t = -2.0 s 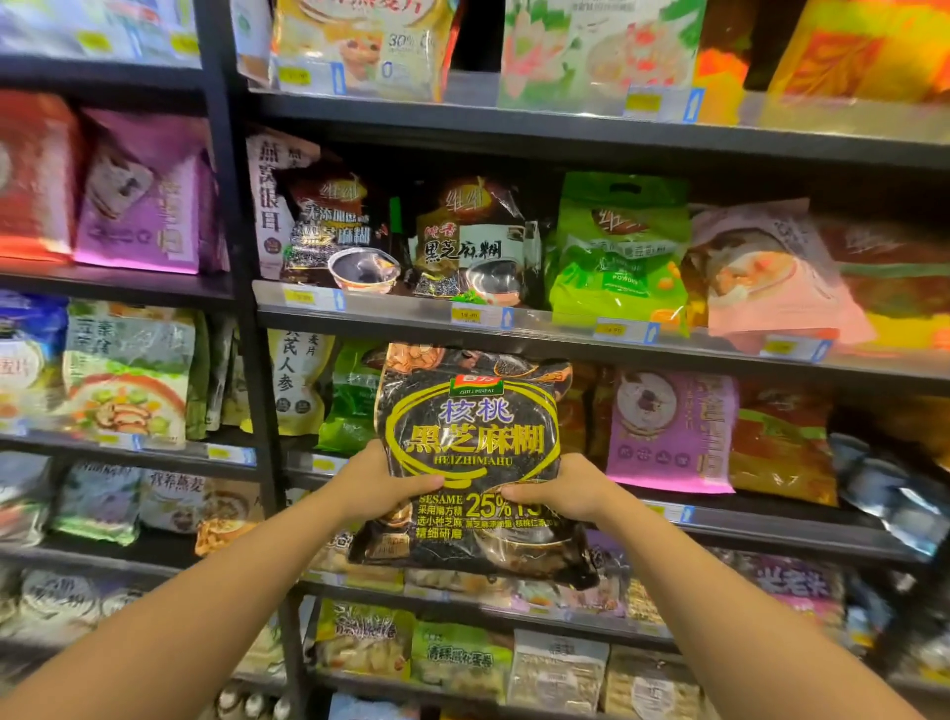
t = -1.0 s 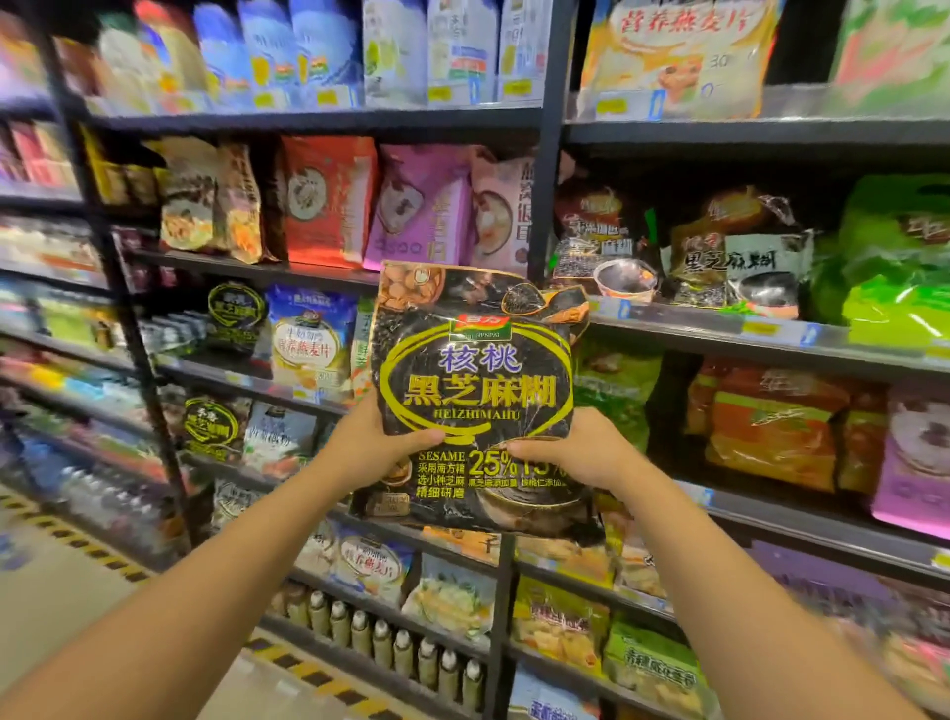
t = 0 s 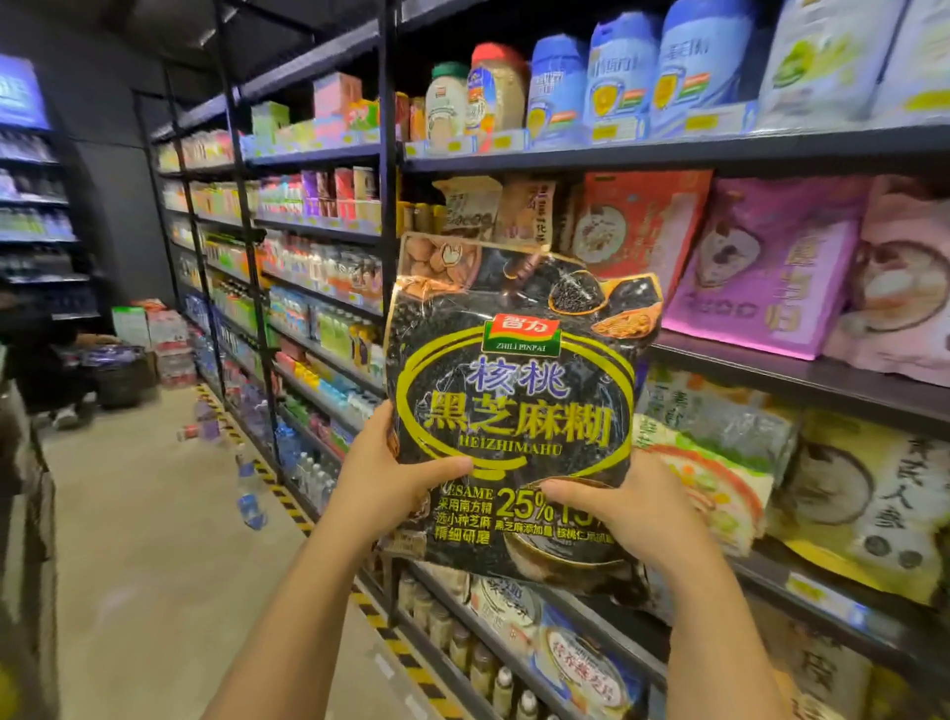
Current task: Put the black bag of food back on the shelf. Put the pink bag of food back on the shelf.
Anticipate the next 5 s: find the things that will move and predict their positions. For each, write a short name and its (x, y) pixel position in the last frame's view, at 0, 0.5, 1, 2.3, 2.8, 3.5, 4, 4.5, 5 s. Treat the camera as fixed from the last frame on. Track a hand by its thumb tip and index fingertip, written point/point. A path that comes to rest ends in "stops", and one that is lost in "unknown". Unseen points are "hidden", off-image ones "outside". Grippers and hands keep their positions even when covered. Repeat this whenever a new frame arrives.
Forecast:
black walnut sesame paste bag: (514, 416) (403, 367) (392, 333) (438, 337) (447, 354) (468, 358) (460, 358) (443, 347) (443, 347)
left hand: (471, 460)/(430, 399) (370, 400)/(347, 363) (367, 356)/(353, 331) (420, 357)/(416, 337) (428, 368)/(423, 349) (450, 368)/(444, 359) (443, 364)/(438, 355) (417, 348)/(430, 333) (412, 353)/(432, 335)
right hand: (544, 484)/(557, 458) (420, 413)/(436, 391) (403, 363)/(419, 351) (439, 362)/(466, 350) (448, 382)/(468, 373) (465, 375)/(483, 383) (462, 369)/(479, 387) (436, 358)/(476, 353) (427, 366)/(474, 360)

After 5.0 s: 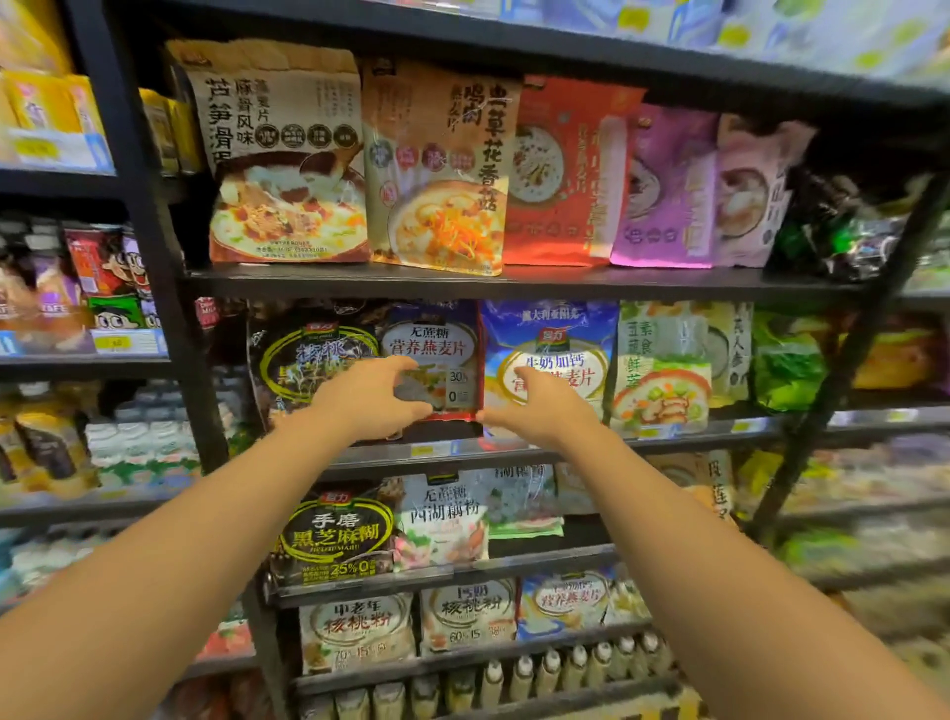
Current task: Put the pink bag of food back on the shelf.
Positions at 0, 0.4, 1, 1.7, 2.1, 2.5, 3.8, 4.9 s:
left hand: (434, 402)/(416, 359) (588, 457)/(542, 397) (947, 512)/(875, 417) outside outside outside outside outside/(920, 360)
right hand: (475, 411)/(517, 369) (646, 467)/(670, 401) outside outside outside outside outside outside

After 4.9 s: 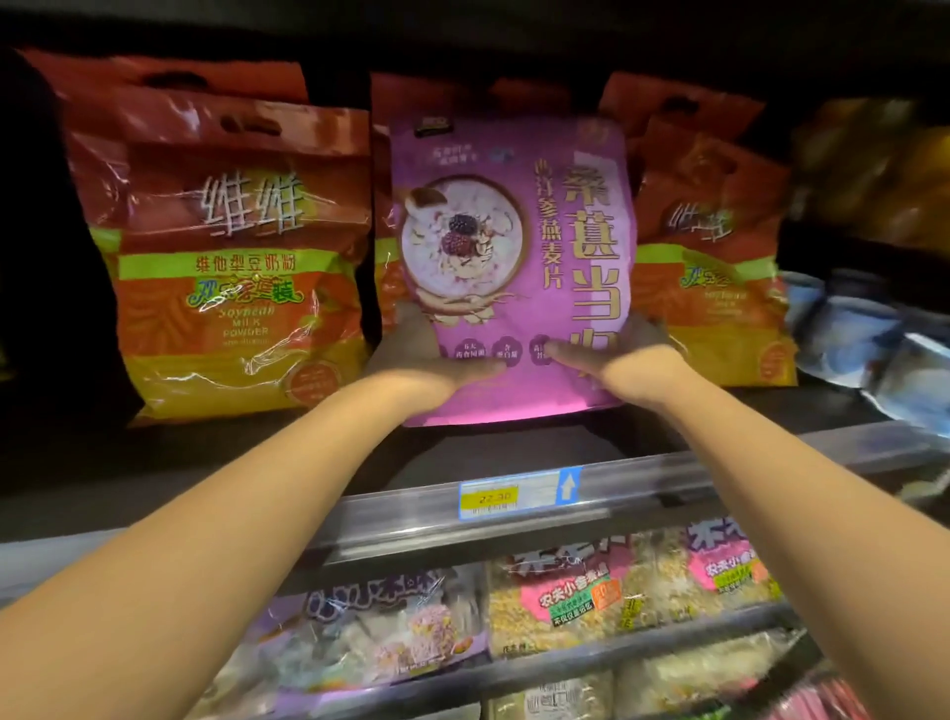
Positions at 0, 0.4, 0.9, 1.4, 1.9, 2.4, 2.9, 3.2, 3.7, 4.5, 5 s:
bright pink mulberry oatmeal bag: (512, 267) (525, 272) (569, 286) (842, 431) hidden hidden hidden hidden hidden hidden hidden
left hand: (507, 362)/(429, 322) (502, 359)/(417, 300) (517, 387)/(413, 319) (641, 620)/(422, 428) unknown
right hand: (535, 344)/(594, 330) (555, 351)/(584, 326) (600, 384)/(634, 376) (806, 598)/(814, 566) unknown

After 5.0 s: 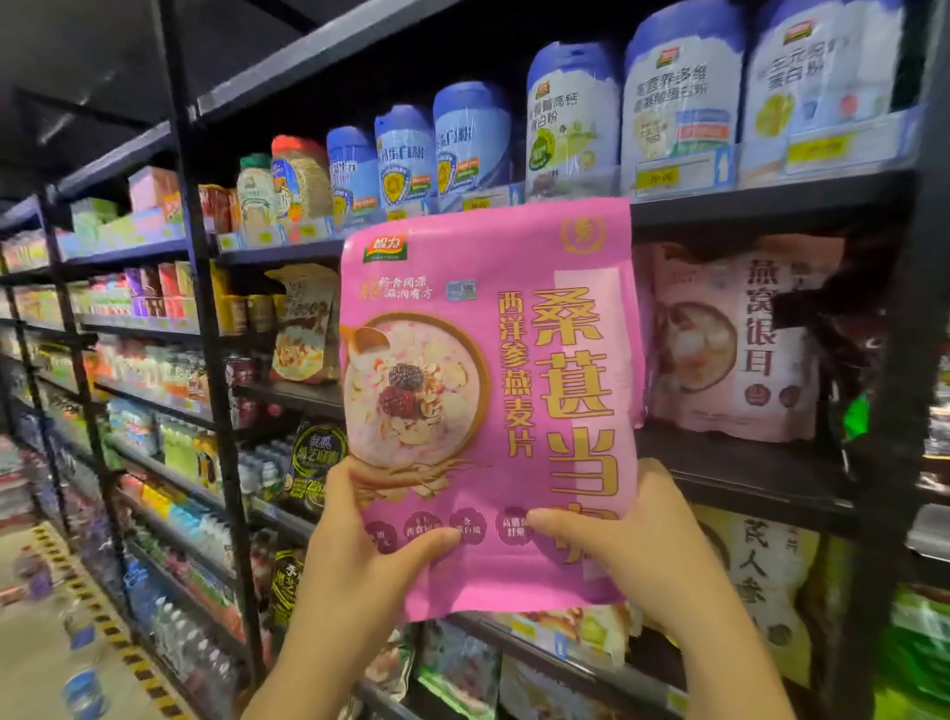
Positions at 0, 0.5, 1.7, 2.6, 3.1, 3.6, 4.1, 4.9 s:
bright pink mulberry oatmeal bag: (490, 408) (531, 337) (554, 334) (564, 332) (546, 338) (546, 338) (546, 338) hidden
left hand: (467, 546)/(402, 486) (509, 435)/(471, 398) (541, 405)/(518, 371) (534, 411)/(510, 377) (508, 452)/(498, 404) (496, 562)/(501, 477) outside/(799, 604) unknown
right hand: (531, 524)/(546, 488) (556, 421)/(576, 409) (581, 397)/(596, 384) (582, 412)/(618, 392) (578, 466)/(639, 423) (551, 576)/(652, 506) outside unknown

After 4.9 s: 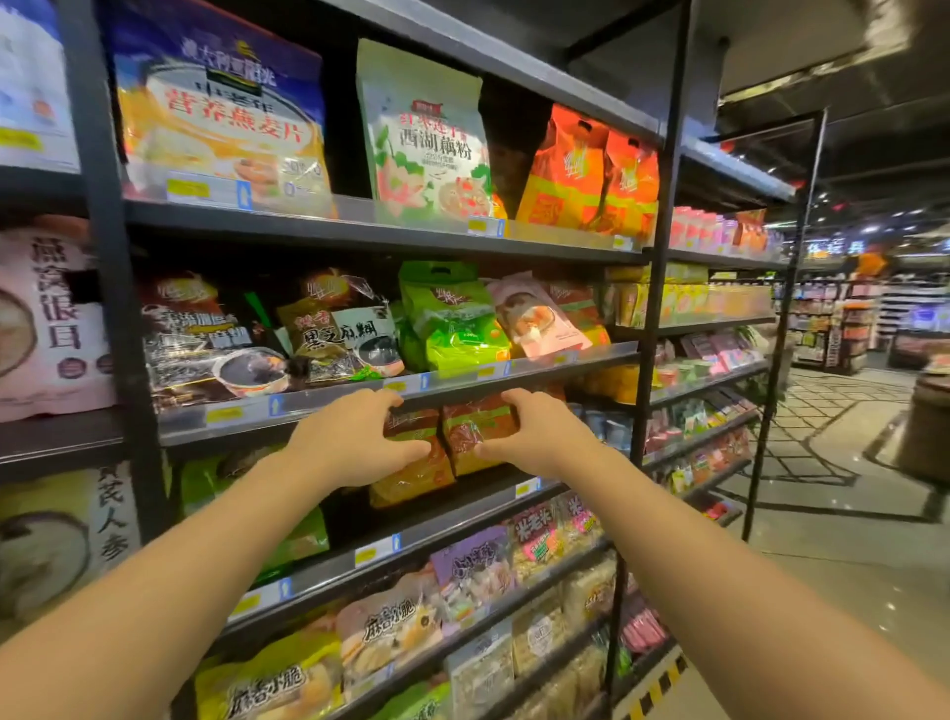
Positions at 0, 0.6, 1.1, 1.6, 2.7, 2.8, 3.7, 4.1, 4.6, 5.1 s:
pale pink bird's nest oatmeal bag: (537, 316) (537, 316) (537, 316) (542, 319) (527, 322) (527, 322) (544, 313) (539, 319) (542, 334) (527, 343)
left hand: (436, 440)/(405, 390) (524, 387)/(503, 352) (564, 360)/(536, 339) (566, 331)/(530, 329) (546, 332)/(526, 341) (543, 334)/(527, 342) (554, 320)/(544, 324) (557, 325)/(543, 331) (563, 338)/(540, 342) (576, 351)/(536, 359)
right hand: (473, 445)/(504, 389) (543, 398)/(570, 368) (586, 360)/(595, 337) (563, 331)/(570, 319) (549, 335)/(541, 340) (549, 335)/(542, 339) (565, 320)/(559, 322) (563, 324)/(558, 321) (574, 337)/(562, 337) (566, 359)/(553, 353)

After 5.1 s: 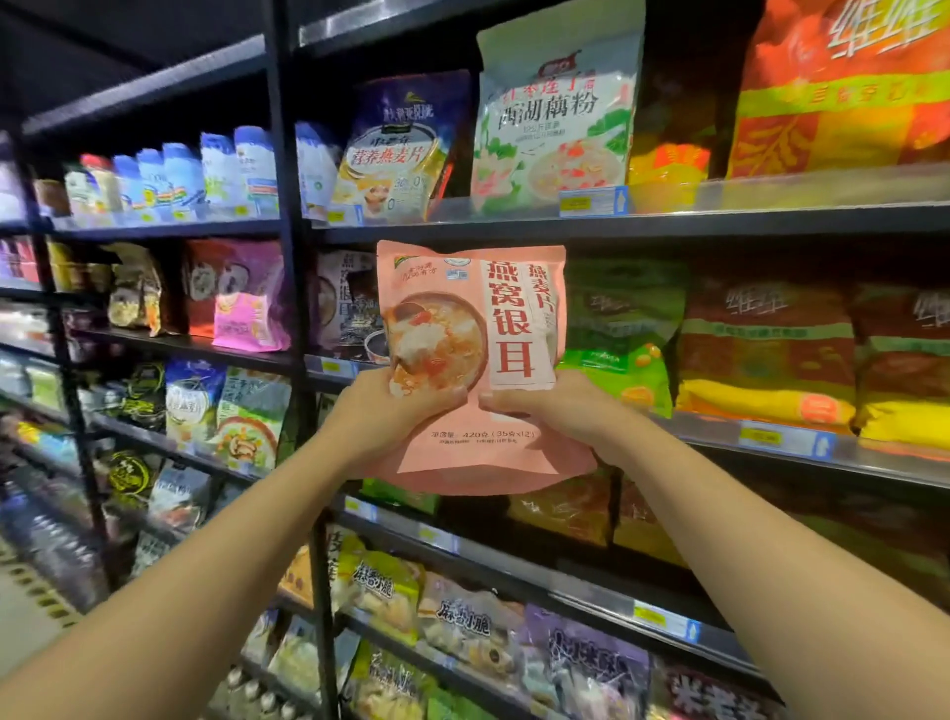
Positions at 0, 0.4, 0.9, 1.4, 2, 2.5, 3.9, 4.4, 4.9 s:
pale pink bird's nest oatmeal bag: (475, 364) (303, 370) (198, 326) (164, 319) (217, 301) (270, 299) (323, 303) (301, 299) (238, 291)
left hand: (462, 387)/(443, 385) (289, 400)/(277, 400) (188, 351)/(169, 348) (152, 346)/(140, 337) (196, 329)/(193, 316) (257, 328)/(256, 313) (307, 333)/(309, 321) (277, 331)/(273, 326) (203, 331)/(218, 311)
right hand: (483, 399)/(493, 387) (309, 409)/(324, 391) (203, 361)/(212, 344) (168, 356)/(192, 335) (204, 334)/(250, 319) (259, 331)/(289, 318) (316, 329)/(348, 329) (300, 345)/(336, 319) (230, 341)/(260, 339)

